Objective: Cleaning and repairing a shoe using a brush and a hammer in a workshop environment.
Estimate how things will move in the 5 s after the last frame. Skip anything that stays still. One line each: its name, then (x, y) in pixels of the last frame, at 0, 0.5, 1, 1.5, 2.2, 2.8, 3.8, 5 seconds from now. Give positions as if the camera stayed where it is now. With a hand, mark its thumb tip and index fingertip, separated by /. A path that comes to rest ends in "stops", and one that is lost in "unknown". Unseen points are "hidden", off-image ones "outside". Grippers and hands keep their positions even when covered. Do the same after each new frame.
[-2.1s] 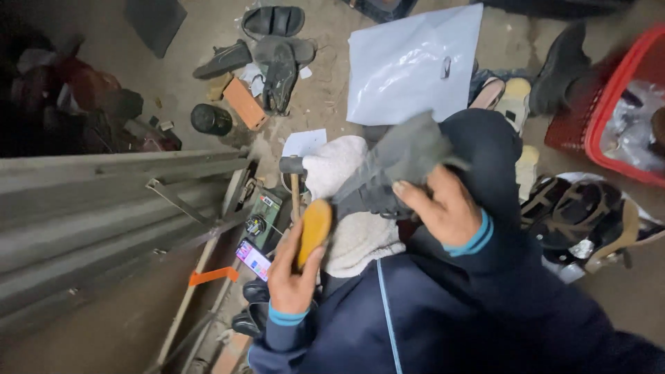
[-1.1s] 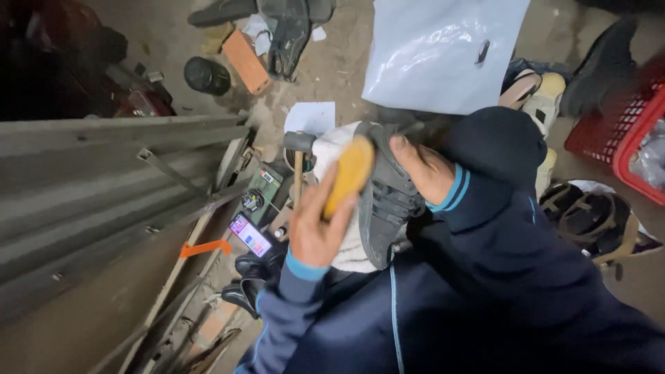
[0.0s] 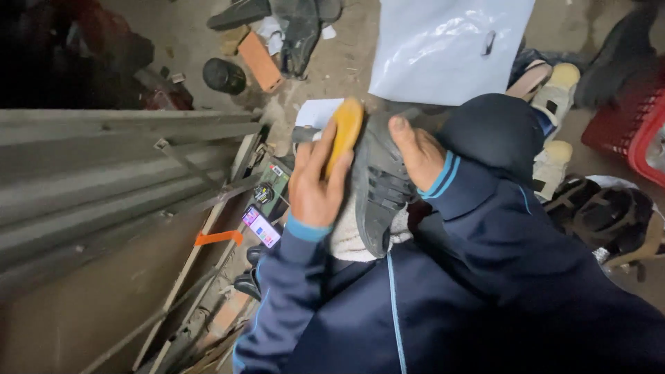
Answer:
yellow wooden shoe brush: (344, 135) (379, 179) (356, 125) (357, 152) (344, 163) (328, 190) (337, 192) (331, 176)
dark gray laced sneaker: (383, 185) (384, 166) (383, 186) (389, 183) (386, 187) (386, 160) (395, 146) (380, 166)
left hand: (346, 156)/(330, 124) (382, 203)/(375, 170) (362, 141)/(347, 112) (365, 167)/(347, 138) (354, 173)/(340, 150) (339, 203)/(318, 175) (342, 211)/(324, 178) (339, 189)/(323, 162)
right hand: (399, 122)/(385, 123) (402, 115)/(394, 113) (403, 104)/(406, 95) (409, 118)/(393, 109) (372, 150)/(381, 141) (363, 198)/(385, 191) (378, 219)/(397, 218) (405, 226)/(406, 216)

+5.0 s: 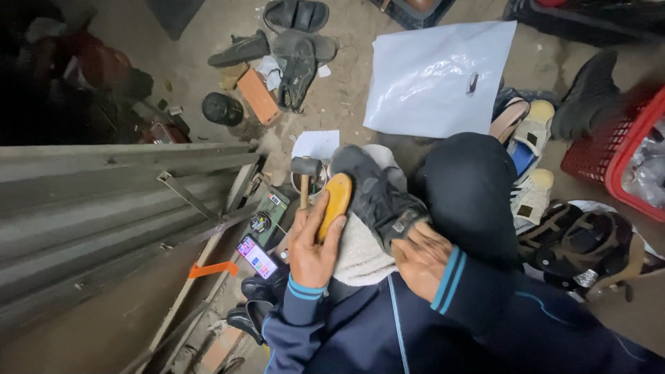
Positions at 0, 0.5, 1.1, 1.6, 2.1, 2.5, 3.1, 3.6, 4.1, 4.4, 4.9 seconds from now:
yellow wooden shoe brush: (334, 206) (330, 213) (329, 217) (329, 216) (324, 216) (311, 238) (322, 209) (278, 244) (276, 296) (314, 294) (327, 272)
dark gray laced sneaker: (377, 195) (372, 202) (373, 202) (372, 200) (363, 195) (341, 214) (355, 207) (332, 239) (334, 288) (356, 303) (416, 276)
left hand: (342, 218)/(326, 193) (338, 230)/(320, 204) (335, 231)/(317, 206) (335, 231)/(319, 205) (329, 230)/(314, 204) (318, 253)/(297, 229) (326, 220)/(310, 197) (291, 259)/(265, 242) (295, 308)/(261, 295) (327, 309)/(300, 286) (337, 283)/(308, 258)
right hand: (403, 254)/(404, 244) (387, 287)/(389, 248) (394, 280)/(397, 236) (388, 266)/(383, 241) (396, 240)/(380, 192) (348, 204)/(327, 198) (372, 183)/(355, 183) (341, 229)/(312, 223) (341, 275)/(312, 259) (367, 294)/(336, 268) (473, 285)/(435, 238)

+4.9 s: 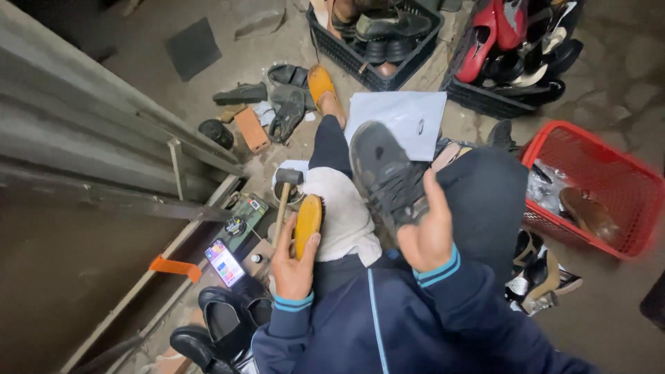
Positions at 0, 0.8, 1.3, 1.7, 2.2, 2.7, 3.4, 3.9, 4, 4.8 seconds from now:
yellow wooden shoe brush: (308, 225) (310, 214) (294, 174) (309, 176) (292, 176) (326, 181) (334, 193) (341, 161) (317, 146) (299, 136)
dark gray laced sneaker: (388, 182) (330, 182) (325, 158) (327, 160) (343, 198) (357, 211) (353, 204) (356, 161) (367, 163) (362, 165)
left hand: (316, 234)/(292, 213) (316, 223)/(300, 206) (299, 182)/(288, 169) (316, 187)/(307, 173) (297, 185)/(289, 168) (331, 189)/(323, 173) (340, 205)/(332, 184) (347, 175)/(339, 155) (322, 160)/(313, 140) (305, 151)/(294, 128)
right hand: (427, 170)/(400, 157) (358, 155)/(350, 174) (342, 122)/(342, 159) (336, 125)/(338, 157) (320, 219)/(342, 236) (334, 232)/(365, 242) (335, 234)/(365, 245) (336, 201)/(353, 203) (335, 196)/(342, 172) (344, 196)/(378, 205)

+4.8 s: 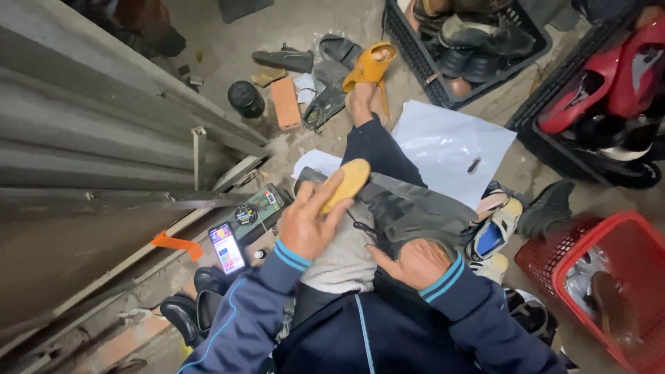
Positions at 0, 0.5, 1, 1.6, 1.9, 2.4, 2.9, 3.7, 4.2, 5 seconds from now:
yellow wooden shoe brush: (344, 186) (331, 167) (383, 210) (382, 221) (385, 209) (409, 219) (434, 221) (423, 186) (420, 203) (381, 190)
dark gray laced sneaker: (400, 213) (396, 196) (423, 158) (391, 197) (386, 186) (402, 183) (423, 175) (416, 161) (458, 146) (434, 155)
left hand: (346, 205)/(341, 176) (338, 183)/(325, 154) (389, 226)/(378, 197) (385, 242)/(381, 213) (388, 229)/(387, 197) (407, 240)/(409, 207) (436, 243)/(429, 212) (427, 214)/(411, 176) (423, 232)/(407, 192) (385, 206)/(369, 176)
right hand: (371, 244)/(404, 263) (455, 213)/(416, 181) (499, 169)/(438, 149) (454, 194)/(393, 183) (439, 188)/(383, 181) (470, 194)/(410, 190) (473, 191)/(427, 171) (494, 200)/(447, 154) (519, 187)/(512, 160) (515, 172)/(485, 145)

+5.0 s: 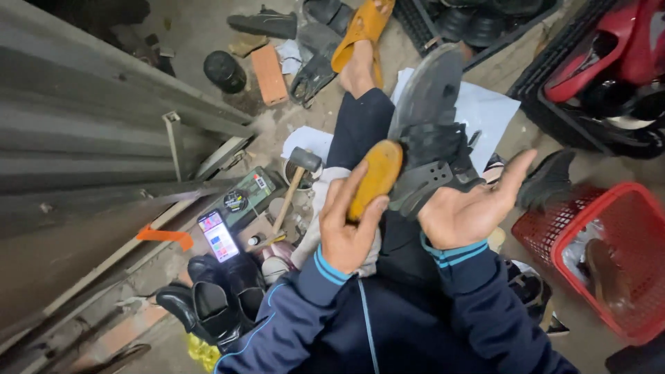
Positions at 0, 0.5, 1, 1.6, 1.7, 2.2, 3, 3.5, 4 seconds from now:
yellow wooden shoe brush: (375, 181) (365, 209) (302, 175) (327, 193) (375, 224) (343, 211) (387, 242) (350, 184) (325, 198)
dark gray laced sneaker: (433, 140) (407, 176) (374, 207) (392, 212) (393, 217) (391, 217) (404, 200) (383, 203) (370, 191)
left hand: (380, 199)/(362, 166) (375, 224)/(357, 193) (313, 191)/(289, 167) (333, 202)/(322, 177) (377, 242)/(375, 210) (346, 226)/(344, 198) (387, 258)/(386, 229) (355, 204)/(336, 167) (329, 216)/(312, 181)
right hand: (528, 163)/(490, 126) (497, 180)/(418, 142) (446, 197)/(394, 181) (353, 250)/(393, 266) (355, 251)/(388, 264) (356, 265)/(386, 258) (420, 217)/(419, 193) (374, 233)/(399, 228) (348, 216)/(362, 207)

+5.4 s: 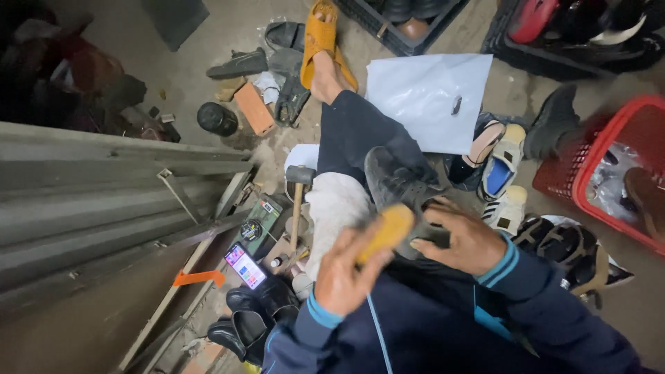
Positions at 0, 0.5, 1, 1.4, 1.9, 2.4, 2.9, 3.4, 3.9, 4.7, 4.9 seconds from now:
yellow wooden shoe brush: (383, 235) (404, 226) (373, 200) (371, 199) (339, 207) (276, 267) (301, 260) (256, 292) (213, 293) (320, 261) (321, 258)
dark gray laced sneaker: (405, 201) (408, 197) (414, 207) (415, 203) (407, 211) (422, 193) (347, 236) (333, 273) (313, 282) (334, 218) (325, 215)
left hand: (386, 255)/(378, 219) (407, 245)/(405, 215) (378, 216)/(373, 200) (372, 214)/(369, 198) (346, 222)/(333, 197) (287, 279)/(266, 254) (312, 270)/(290, 253) (275, 302)/(242, 289) (233, 302)/(189, 288) (324, 274)/(308, 250) (325, 271)/(308, 248)
right hand: (415, 243)/(408, 217) (428, 233)/(437, 217) (434, 239)/(444, 203) (429, 220)/(441, 198) (420, 244)/(445, 239) (440, 244)/(496, 258) (365, 261)/(359, 236) (368, 312)/(377, 304) (355, 321)/(363, 310) (358, 211)/(338, 205) (347, 201)/(326, 199)

